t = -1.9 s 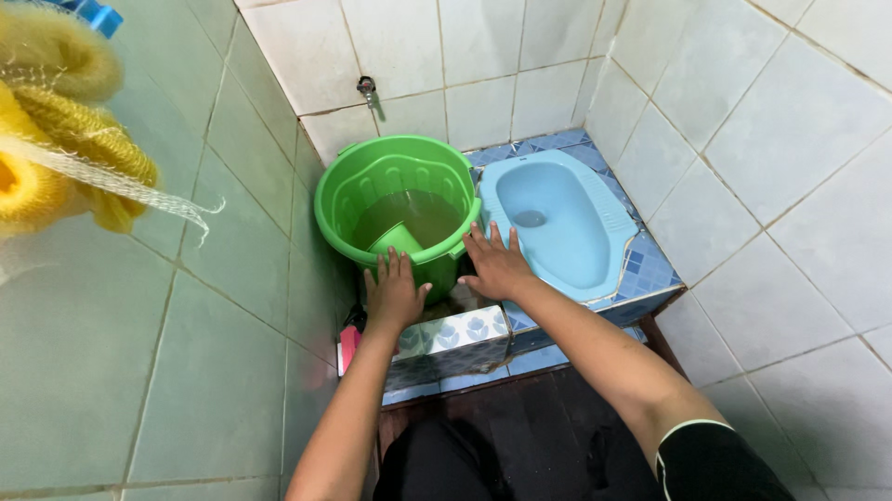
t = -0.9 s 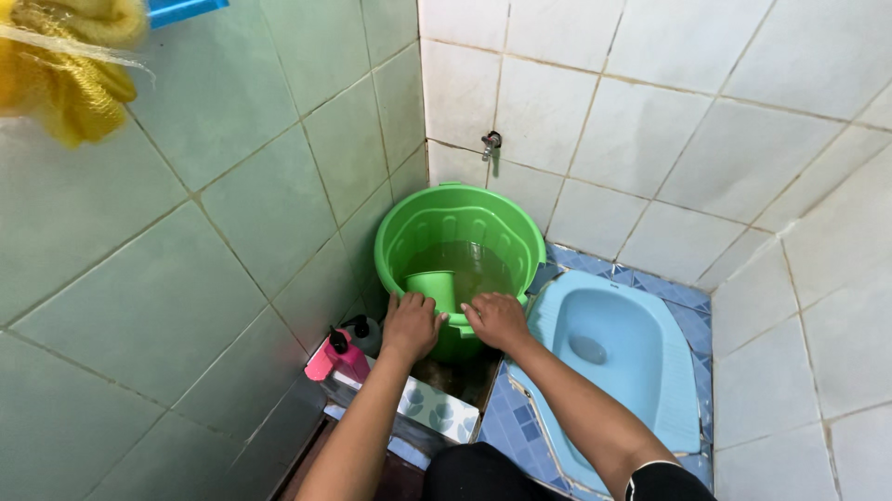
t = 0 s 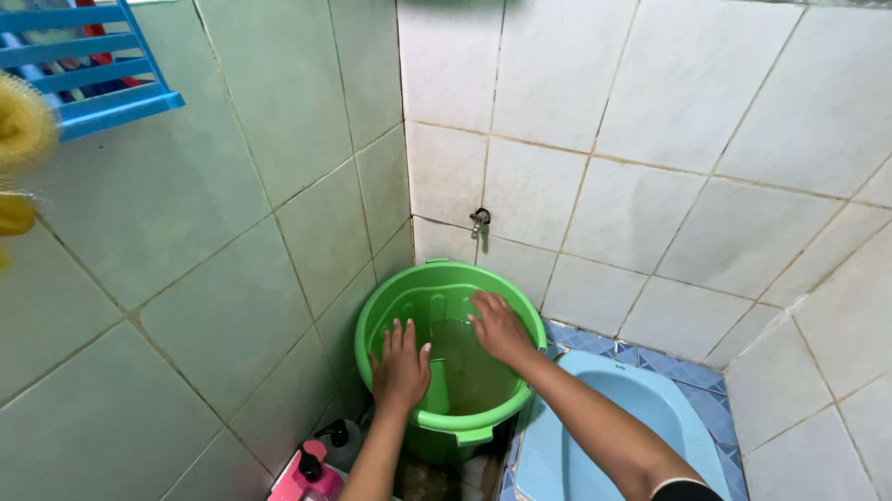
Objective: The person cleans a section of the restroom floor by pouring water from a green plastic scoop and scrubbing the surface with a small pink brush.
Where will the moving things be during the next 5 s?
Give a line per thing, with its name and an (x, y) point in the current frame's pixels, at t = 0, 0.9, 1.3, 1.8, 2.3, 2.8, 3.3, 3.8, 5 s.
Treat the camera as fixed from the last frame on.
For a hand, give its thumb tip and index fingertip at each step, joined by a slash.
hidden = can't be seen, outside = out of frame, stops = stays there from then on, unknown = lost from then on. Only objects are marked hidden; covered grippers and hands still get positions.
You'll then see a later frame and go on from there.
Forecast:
green plastic scoop: (436, 385) (436, 385) (436, 385) (436, 385) (430, 365) (460, 394) (425, 363) (433, 368) outside
left hand: (426, 346)/(407, 321) (430, 353)/(418, 321) (428, 351)/(414, 320) (402, 359)/(398, 335) (403, 361)/(402, 344) (403, 358)/(404, 343) (403, 358)/(406, 345) (401, 360)/(400, 344) outside
right hand: (472, 317)/(472, 296) (474, 222)/(468, 219) (466, 220)/(468, 219) (437, 312)/(438, 299) (426, 361)/(436, 360) (456, 383)/(449, 367) (442, 348)/(449, 342) (446, 393)/(453, 392) (367, 470)/(390, 486)

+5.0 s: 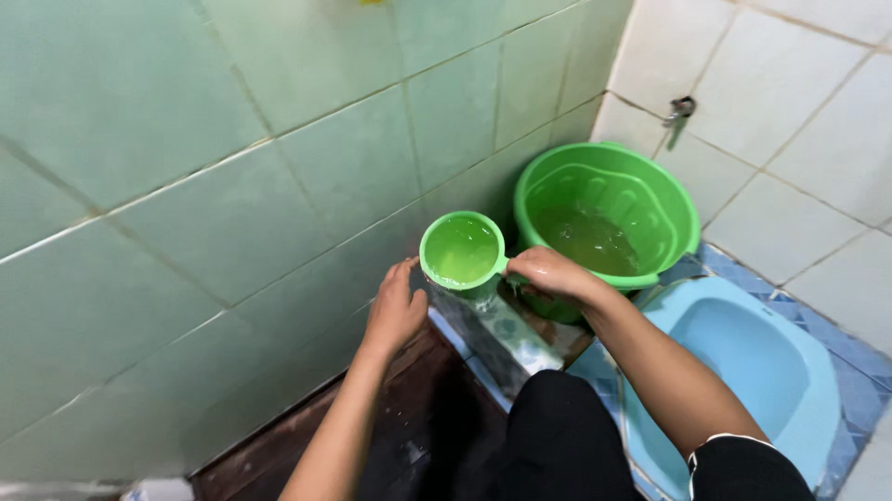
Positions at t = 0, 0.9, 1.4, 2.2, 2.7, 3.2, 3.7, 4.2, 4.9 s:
green plastic scoop: (466, 256) (249, 378) (268, 364) (614, 171) (572, 241) (583, 228) (529, 229) (265, 375) (280, 356)
left hand: (418, 290)/(414, 258) (313, 402)/(314, 400) (328, 392)/(333, 371) (556, 260)/(557, 235) (564, 238)/(565, 218) (569, 250)/(556, 206) (488, 243)/(470, 201) (305, 388)/(304, 379) (358, 339)/(365, 327)
right hand: (508, 267)/(519, 287) (353, 382)/(357, 376) (406, 347)/(400, 335) (625, 215)/(638, 205) (571, 268)/(580, 274) (597, 238)/(607, 252) (576, 230)/(588, 246) (353, 339)/(366, 321) (401, 338)/(416, 326)

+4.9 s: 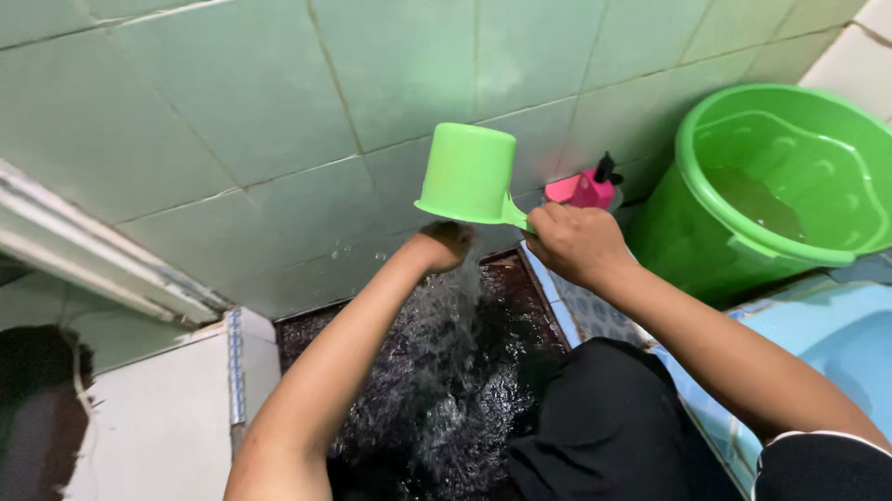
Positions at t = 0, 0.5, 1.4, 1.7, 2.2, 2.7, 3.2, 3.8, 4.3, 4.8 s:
green plastic scoop: (468, 174) (796, 125) (693, 227) (736, 172) (673, 161) (428, 231) (412, 252) (423, 242) (532, 305) (556, 277)
left hand: (466, 244)/(473, 237) (668, 217)/(672, 203) (706, 230)/(715, 202) (717, 228)/(724, 189) (631, 209)/(621, 206) (420, 295)/(420, 292) (412, 310)/(413, 303) (351, 314)/(361, 262) (393, 324)/(408, 286) (405, 312)/(421, 272)
right hand: (526, 238)/(546, 230) (786, 207)/(809, 206) (722, 231)/(737, 247) (781, 193)/(784, 224) (736, 190)/(752, 221) (465, 251)/(484, 241) (444, 268)/(466, 257) (438, 246)/(448, 228) (519, 284)/(526, 269) (567, 256)/(575, 248)

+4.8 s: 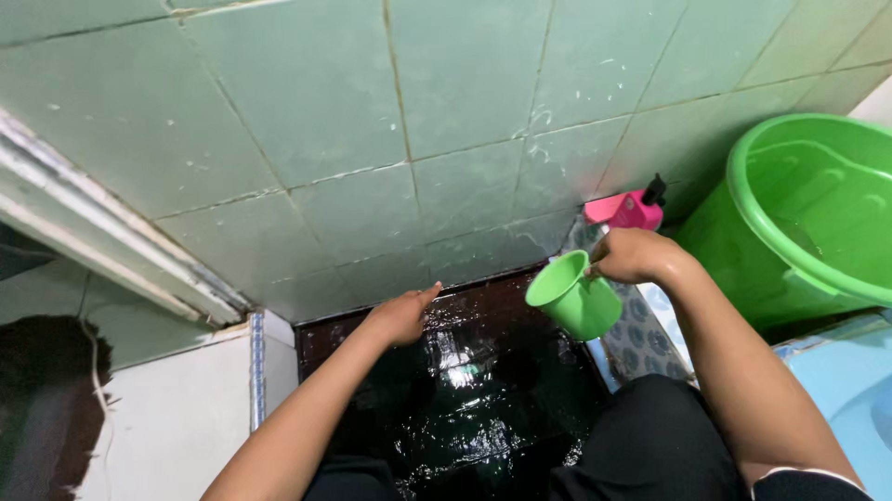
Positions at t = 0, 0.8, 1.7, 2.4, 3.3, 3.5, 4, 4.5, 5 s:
green plastic scoop: (574, 295) (812, 216) (815, 191) (816, 409) (812, 432) stops
small pink scrub brush: (604, 209) (604, 209) (604, 209) (604, 209) (604, 209) (604, 209) (606, 214) (614, 199) (624, 196)
pink pump bottle: (638, 213) (638, 213) (638, 213) (638, 213) (644, 233) (631, 224) (633, 224) (629, 238) (625, 246)
left hand: (421, 321)/(439, 281) (762, 267)/(778, 248) (760, 262)/(767, 227) (779, 378)/(773, 367) (582, 247)/(584, 228) (582, 238)/(588, 210) (592, 224)/(590, 213) (590, 206)/(609, 210) (610, 202)/(618, 201)
right hand: (588, 276)/(596, 268) (813, 268)/(831, 252) (839, 226)/(841, 256) outside (641, 244)/(664, 220) (614, 218)/(651, 202) (648, 207)/(646, 207) (657, 208)/(641, 226) (647, 217)/(642, 233)

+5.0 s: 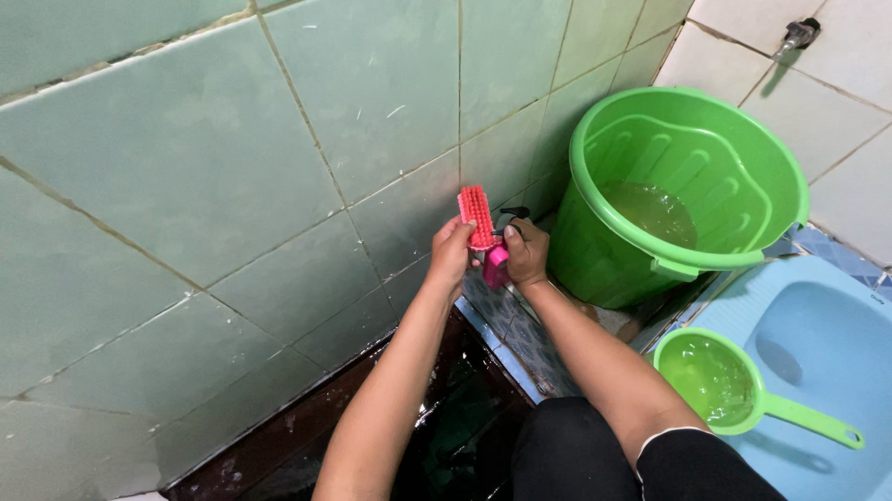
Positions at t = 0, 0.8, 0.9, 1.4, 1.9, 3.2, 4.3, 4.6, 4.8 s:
small pink scrub brush: (477, 218) (483, 234) (484, 236) (482, 252) (472, 266) (462, 223) (479, 244) (487, 258) (487, 266)
left hand: (471, 222)/(479, 216) (476, 235)/(486, 226) (475, 239)/(485, 226) (473, 256)/(485, 243) (467, 275)/(453, 245) (469, 221)/(443, 207) (485, 244)/(473, 220) (494, 260)/(482, 233) (494, 266)/(479, 238)

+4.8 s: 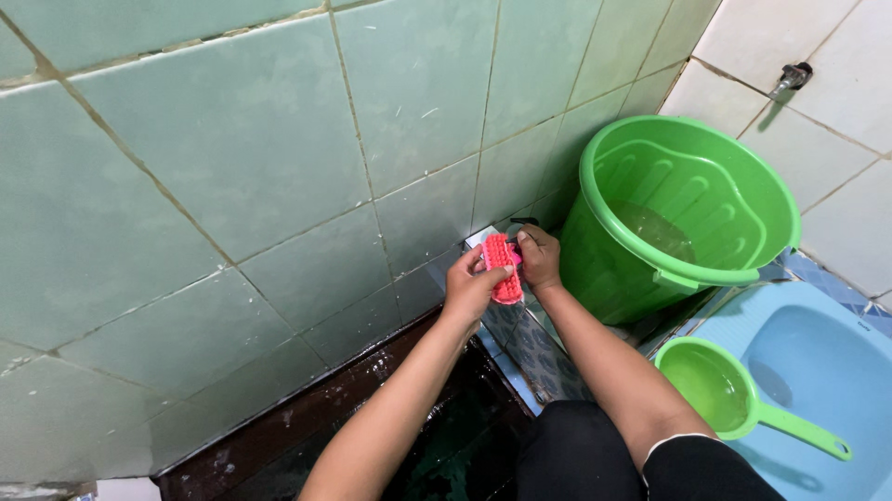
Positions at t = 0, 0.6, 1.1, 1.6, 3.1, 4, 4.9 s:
small pink scrub brush: (502, 269) (460, 288) (310, 387) (265, 402) (237, 428) (216, 441) (312, 394)
pink pump bottle: (517, 259) (503, 254) (495, 243) stops
left hand: (508, 268)/(494, 242) (464, 289)/(453, 263) (308, 378)/(315, 369) (272, 425)/(261, 394) (267, 429)/(228, 420) (253, 441)/(209, 431) (328, 417)/(303, 387)
right hand: (522, 234)/(521, 246) (516, 220)/(529, 207) (349, 362)/(351, 340) (319, 411)/(319, 384) (319, 420)/(309, 385) (330, 438)/(310, 387) (330, 440)/(310, 385)

